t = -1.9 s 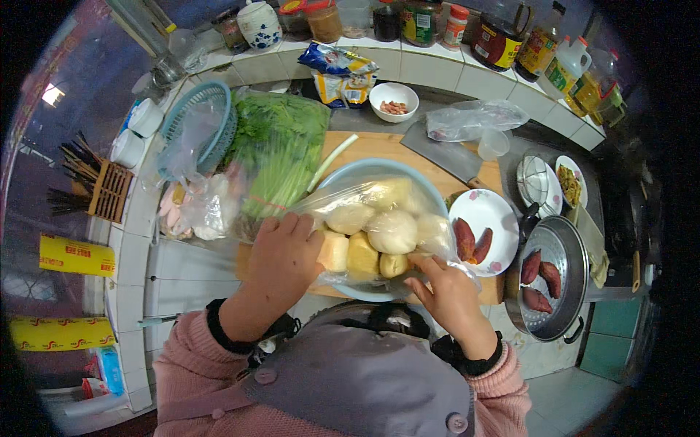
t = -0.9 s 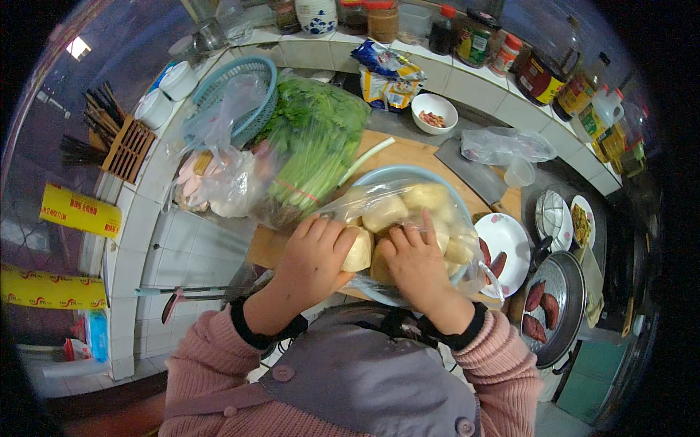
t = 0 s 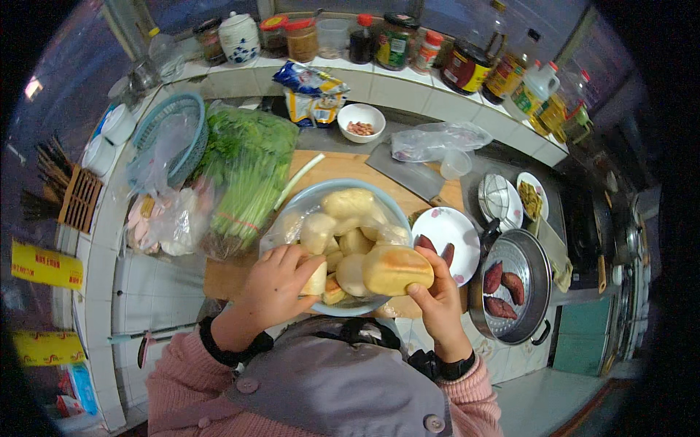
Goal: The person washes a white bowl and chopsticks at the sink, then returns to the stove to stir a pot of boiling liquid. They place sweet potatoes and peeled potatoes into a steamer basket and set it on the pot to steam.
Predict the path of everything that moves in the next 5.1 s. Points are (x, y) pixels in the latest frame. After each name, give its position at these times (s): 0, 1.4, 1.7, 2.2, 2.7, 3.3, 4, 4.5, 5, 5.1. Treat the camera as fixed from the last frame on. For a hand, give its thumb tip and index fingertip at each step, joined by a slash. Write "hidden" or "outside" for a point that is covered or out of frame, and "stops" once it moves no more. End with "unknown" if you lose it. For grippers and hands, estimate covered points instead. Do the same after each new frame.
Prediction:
yellow oblong steamed bun: (398, 270) (501, 281) (468, 285) (439, 278) (447, 274) (453, 276) (453, 278) (449, 277) stops
pale bun with browned base: (313, 276) (398, 278) (266, 284) (293, 276) (320, 268) stops
clear plastic bag of buns: (341, 240) (365, 250) (351, 262) (341, 247) (336, 245) (339, 241) (342, 241) (348, 241) stops
left hand: (312, 296)/(320, 259) (405, 289)/(379, 234) (287, 285)/(251, 259) (324, 277)/(326, 244) (357, 295)/(368, 251) (383, 251)/(383, 224) (382, 260)/(381, 225) (341, 223)/(345, 228) (341, 244)/(351, 204) (347, 243)/(359, 210)
right hand: (409, 284)/(417, 248) (512, 286)/(487, 286) (487, 286)/(455, 292) (462, 282)/(430, 281) (466, 285)/(438, 278) (471, 288)/(443, 277) (468, 290)/(442, 280) stops

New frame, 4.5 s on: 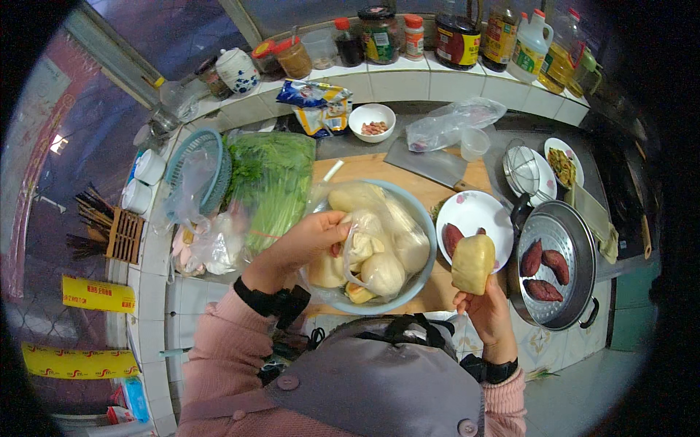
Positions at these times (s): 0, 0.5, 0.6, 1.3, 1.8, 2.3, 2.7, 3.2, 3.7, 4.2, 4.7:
yellow oblong steamed bun: (472, 264) (469, 266) (471, 268) (471, 273) (475, 275) (474, 263) (477, 265) (485, 284) (564, 288) (545, 281) (550, 280)
white creased steamed bun: (362, 229) (363, 231) (363, 232) (364, 235) (355, 235) (338, 223) (348, 231) (457, 280) (540, 280) (531, 273) (536, 272)
left hand: (354, 224)/(362, 228) (359, 244)/(362, 204) (365, 242)/(371, 209) (360, 254)/(355, 229) (353, 253)/(357, 205) (306, 217)/(341, 197) (341, 234)/(346, 198) (440, 305)/(461, 248) (541, 284)/(536, 262) (532, 268)/(525, 252) (534, 276)/(525, 253)
right hand: (493, 274)/(468, 265) (488, 275)/(464, 264) (489, 277)/(466, 266) (479, 289)/(478, 267) (484, 288)/(482, 270) (494, 275)/(469, 266) (495, 279)/(472, 268) (505, 295)/(495, 276) (577, 292)/(568, 292) (560, 283)/(557, 277) (553, 288)/(567, 267)

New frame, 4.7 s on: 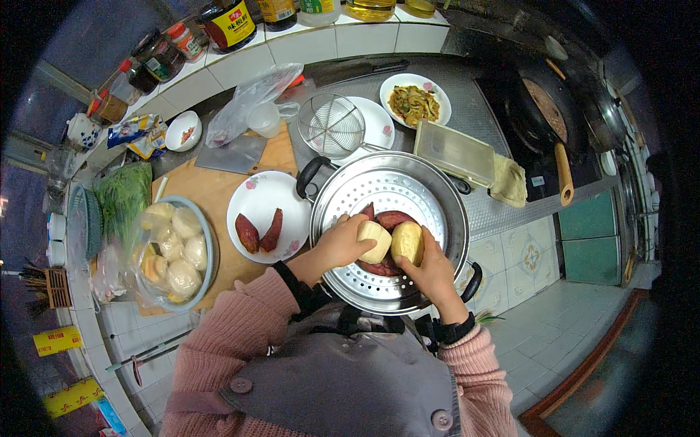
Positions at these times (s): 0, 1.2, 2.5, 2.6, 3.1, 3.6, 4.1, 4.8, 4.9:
yellow oblong steamed bun: (407, 244) (406, 242) (451, 294) (466, 305) (525, 322) (583, 295) (602, 266) (629, 207) (629, 199)
white creased steamed bun: (372, 241) (372, 231) (437, 275) (459, 287) (538, 305) (600, 270) (612, 241) (634, 186) (633, 178)
steel steamer basket with black handles: (389, 233) (389, 233) (452, 284) (470, 295) (538, 314) (597, 281) (611, 252) (634, 192) (632, 183)
left hand: (372, 245)/(362, 218) (307, 212)/(290, 188) (396, 210)/(393, 183) (430, 222)/(428, 195) (545, 245)/(537, 223) (610, 221)/(604, 200) (625, 200)/(621, 188) (653, 140)/(649, 129) (652, 140)/(649, 128)
right hand: (399, 258)/(425, 226) (473, 265)/(486, 248) (485, 346)/(477, 353) (492, 355)/(484, 362) (528, 374)/(524, 373) (578, 345)/(576, 346) (611, 309)/(610, 311) (643, 237)/(642, 243) (643, 228)/(642, 232)

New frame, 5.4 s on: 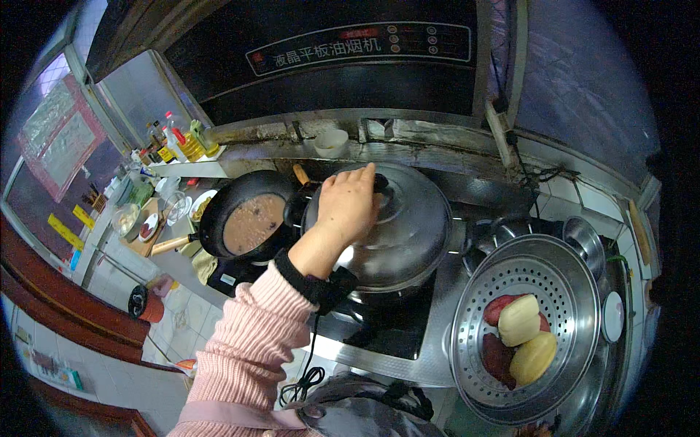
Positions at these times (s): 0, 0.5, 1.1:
yellow oblong steamed bun: (533, 358) (537, 356) (553, 323)
white creased steamed bun: (518, 320) (520, 318) (533, 277)
steel steamer basket with black handles: (525, 329) (528, 325) (532, 286)
domed steel pot lid with black knob: (377, 222) (375, 198) (263, 193)
left hand: (375, 197)/(370, 164) (317, 160)/(309, 153) (239, 221)/(244, 215)
right hand: (546, 424)/(538, 436) (559, 418)/(553, 414) (587, 389)/(584, 390)

